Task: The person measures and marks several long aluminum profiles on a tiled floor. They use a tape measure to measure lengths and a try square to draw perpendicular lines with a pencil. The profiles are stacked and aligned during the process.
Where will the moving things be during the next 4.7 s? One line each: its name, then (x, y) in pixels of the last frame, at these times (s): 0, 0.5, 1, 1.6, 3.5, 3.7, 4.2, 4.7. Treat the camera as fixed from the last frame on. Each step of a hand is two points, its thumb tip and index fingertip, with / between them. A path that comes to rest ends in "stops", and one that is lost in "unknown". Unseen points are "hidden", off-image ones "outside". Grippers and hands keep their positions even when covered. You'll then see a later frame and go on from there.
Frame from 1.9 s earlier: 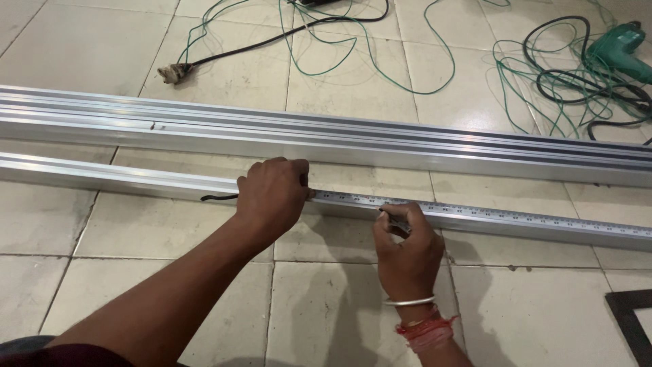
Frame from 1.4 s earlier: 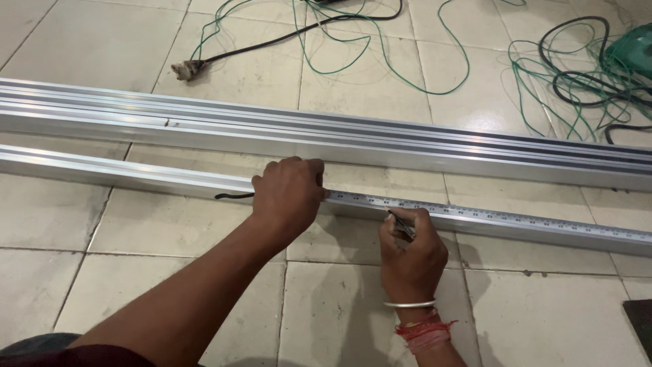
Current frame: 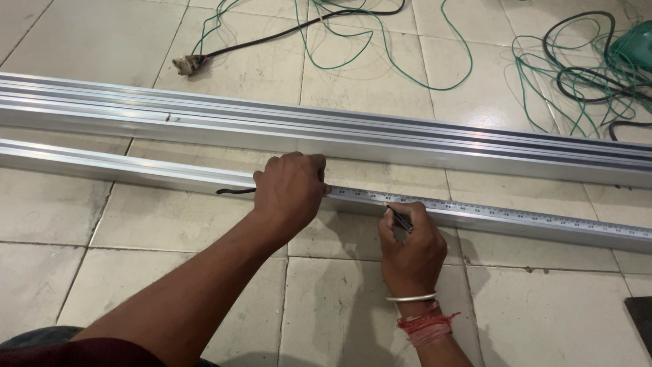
pencil: (401, 219) (403, 221) (402, 220) (402, 221) hidden hidden (414, 209) (420, 205)
right hand: (387, 212)/(393, 209) (388, 214)/(395, 211) (387, 213)/(394, 210) (388, 214)/(395, 212) (386, 197)/(390, 196) (392, 199)/(396, 197) (400, 204)/(403, 194) (405, 200)/(410, 190)

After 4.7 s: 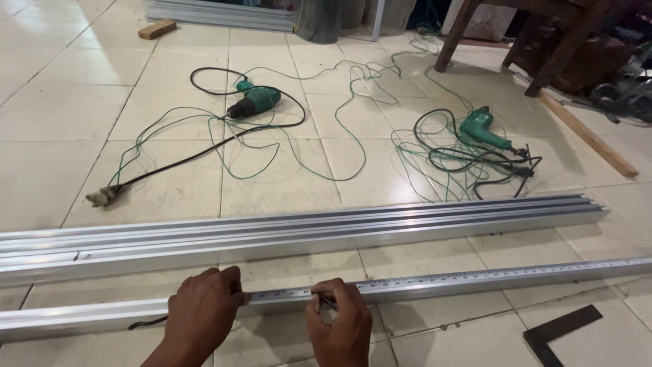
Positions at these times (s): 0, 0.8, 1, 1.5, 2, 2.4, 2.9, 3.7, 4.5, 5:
tape measure: (237, 293) (240, 293) (240, 294) (240, 293) (240, 292) (239, 292) (239, 294) (257, 302) outside outside
pencil: (328, 302) (329, 301) (329, 301) (360, 292) (357, 296) (353, 298) (355, 297) (378, 280) (374, 362) outside
left hand: (245, 294)/(233, 295) (247, 296)/(233, 297) (249, 295)/(234, 296) (247, 296)/(234, 297) (246, 294)/(235, 295) (246, 294)/(234, 294) (247, 295)/(234, 297) (268, 304)/(257, 306) outside outside
right hand: (315, 299)/(317, 289) (316, 302)/(320, 291) (318, 300)/(322, 291) (343, 283)/(345, 281) (338, 289)/(338, 288) (335, 293)/(334, 292) (337, 292)/(337, 290) (365, 294)/(360, 286) outside outside

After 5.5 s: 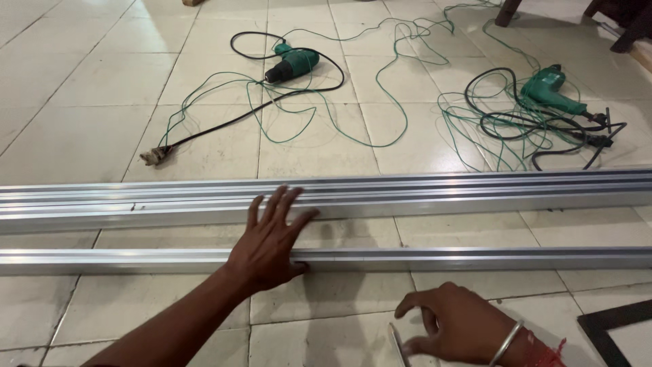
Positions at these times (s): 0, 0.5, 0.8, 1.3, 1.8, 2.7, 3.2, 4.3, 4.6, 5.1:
long aluminum profile: (326, 260) (332, 229) (342, 229) (339, 223) (301, 278) (278, 279) (211, 271) (250, 267) (256, 266) (257, 266)
long aluminum profile: (326, 203) (326, 203) (326, 203) (338, 210) (300, 263) (278, 263) (209, 255) (248, 254) stops
long aluminum profile: (326, 191) (326, 191) (326, 191) (338, 200) (298, 250) (277, 248) (209, 241) (250, 237) (256, 237) (200, 241)
long aluminum profile: (326, 181) (326, 181) (340, 181) (338, 191) (296, 238) (275, 236) (209, 228) (250, 225) (256, 224) (199, 227)
left hand: (306, 273)/(317, 213) (309, 244)/(319, 192) (335, 244)/(338, 173) (319, 244)/(315, 185) (198, 311)/(197, 248) (260, 295)/(268, 231) (140, 293)/(163, 229) (251, 269)/(258, 218) (276, 261)/(263, 215) (295, 231)/(279, 211)
right hand: (407, 354)/(403, 319) (410, 312)/(407, 285) (407, 316)/(404, 288) (422, 295)/(419, 267) (458, 294)/(451, 225) (488, 278)/(534, 221) (415, 269)/(430, 227) (381, 270)/(396, 237) (382, 257)/(392, 236) (384, 248)/(389, 235)

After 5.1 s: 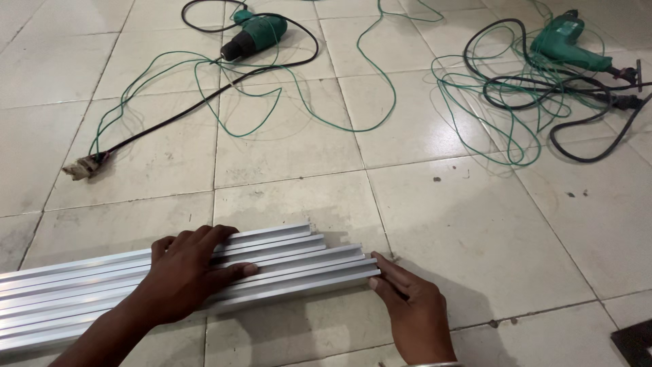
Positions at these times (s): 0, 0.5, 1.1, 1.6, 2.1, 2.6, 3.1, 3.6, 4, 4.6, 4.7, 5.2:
long aluminum profile: (212, 303) (213, 303) (151, 321) (157, 319) (157, 323) (164, 318) (143, 323) (145, 319) (132, 329) (149, 333) stops
long aluminum profile: (209, 286) (211, 287) (152, 304) (159, 302) (159, 305) (166, 301) (144, 305) (146, 302) (133, 309) (151, 312) stops
long aluminum profile: (127, 283) (130, 283) (147, 281) stops
long aluminum profile: (124, 265) (128, 263) (144, 262) stops
left hand: (248, 265)/(233, 232) (252, 265)/(234, 232) (287, 309)/(289, 285) (293, 302)/(293, 284) (296, 301)/(296, 283) (302, 299)/(296, 284) (297, 297)/(293, 283) (295, 299)/(293, 286) (288, 306)/(288, 278) (286, 312)/(282, 278) (285, 311)/(279, 279) (292, 309)/(287, 276)
right hand: (370, 276)/(375, 254) (362, 279)/(369, 255) (356, 290)/(369, 259) (356, 291)/(369, 261) (358, 291)/(369, 264) (360, 289)/(370, 261) (355, 281)/(371, 264) (358, 284)/(367, 267) (346, 290)/(356, 275) (345, 299)/(355, 273) (343, 299)/(352, 274) (340, 305)/(349, 274)

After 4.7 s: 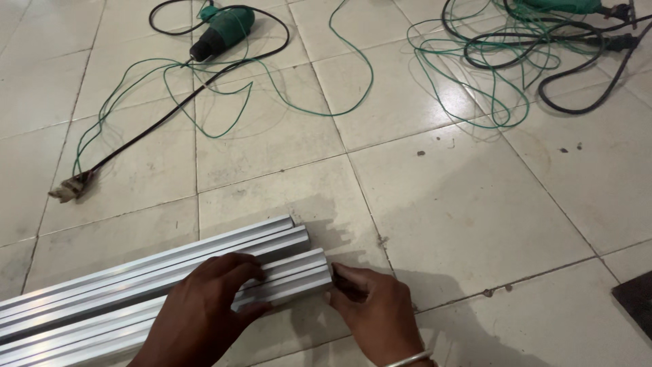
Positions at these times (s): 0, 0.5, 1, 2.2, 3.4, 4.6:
long aluminum profile: (124, 345) (120, 347) (77, 357) (105, 352) (105, 356) (90, 358)
long aluminum profile: (124, 324) (120, 326) (75, 337) (104, 333) (104, 339) (90, 340)
long aluminum profile: (120, 292) (120, 292) (71, 307) (103, 312) (106, 318) (94, 319)
left hand: (267, 309)/(259, 277) (271, 307)/(265, 274) (239, 260)/(239, 237) (253, 259)/(257, 257) (259, 261)/(256, 263) (262, 272)/(254, 263)
right hand: (324, 291)/(334, 263) (319, 298)/(330, 263) (318, 287)/(331, 268) (316, 290)/(331, 259) (309, 301)/(324, 248) (308, 307)/(329, 262)

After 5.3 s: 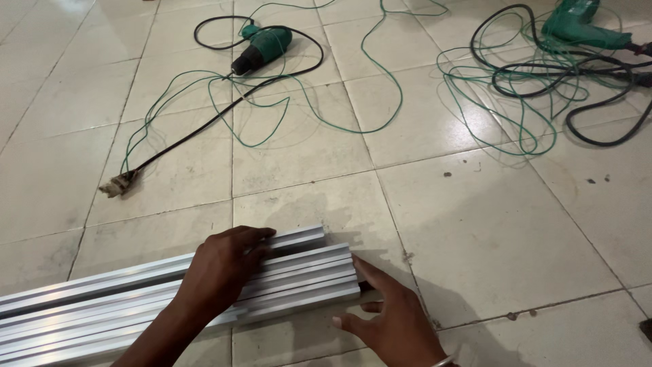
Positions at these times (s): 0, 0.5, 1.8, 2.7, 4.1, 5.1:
long aluminum profile: (127, 344) (151, 333) (233, 315) (232, 315) (238, 316) (242, 313)
long aluminum profile: (127, 328) (152, 318) (160, 314) (143, 319) (144, 322) (161, 309)
long aluminum profile: (127, 310) (152, 302) (160, 297) (143, 302) (145, 304) (162, 292)
long aluminum profile: (127, 279) (151, 278) (163, 278) (142, 283) (145, 284) (164, 275)
left hand: (270, 248)/(272, 233) (289, 251)/(296, 237) (292, 251)/(291, 244) (305, 272)/(290, 246) (307, 289)/(291, 245) (306, 282)/(287, 248)
right hand: (331, 317)/(353, 251) (332, 319)/(355, 251) (331, 331)/(360, 232) (325, 319)/(370, 245) (328, 323)/(368, 271) (329, 327)/(369, 271)

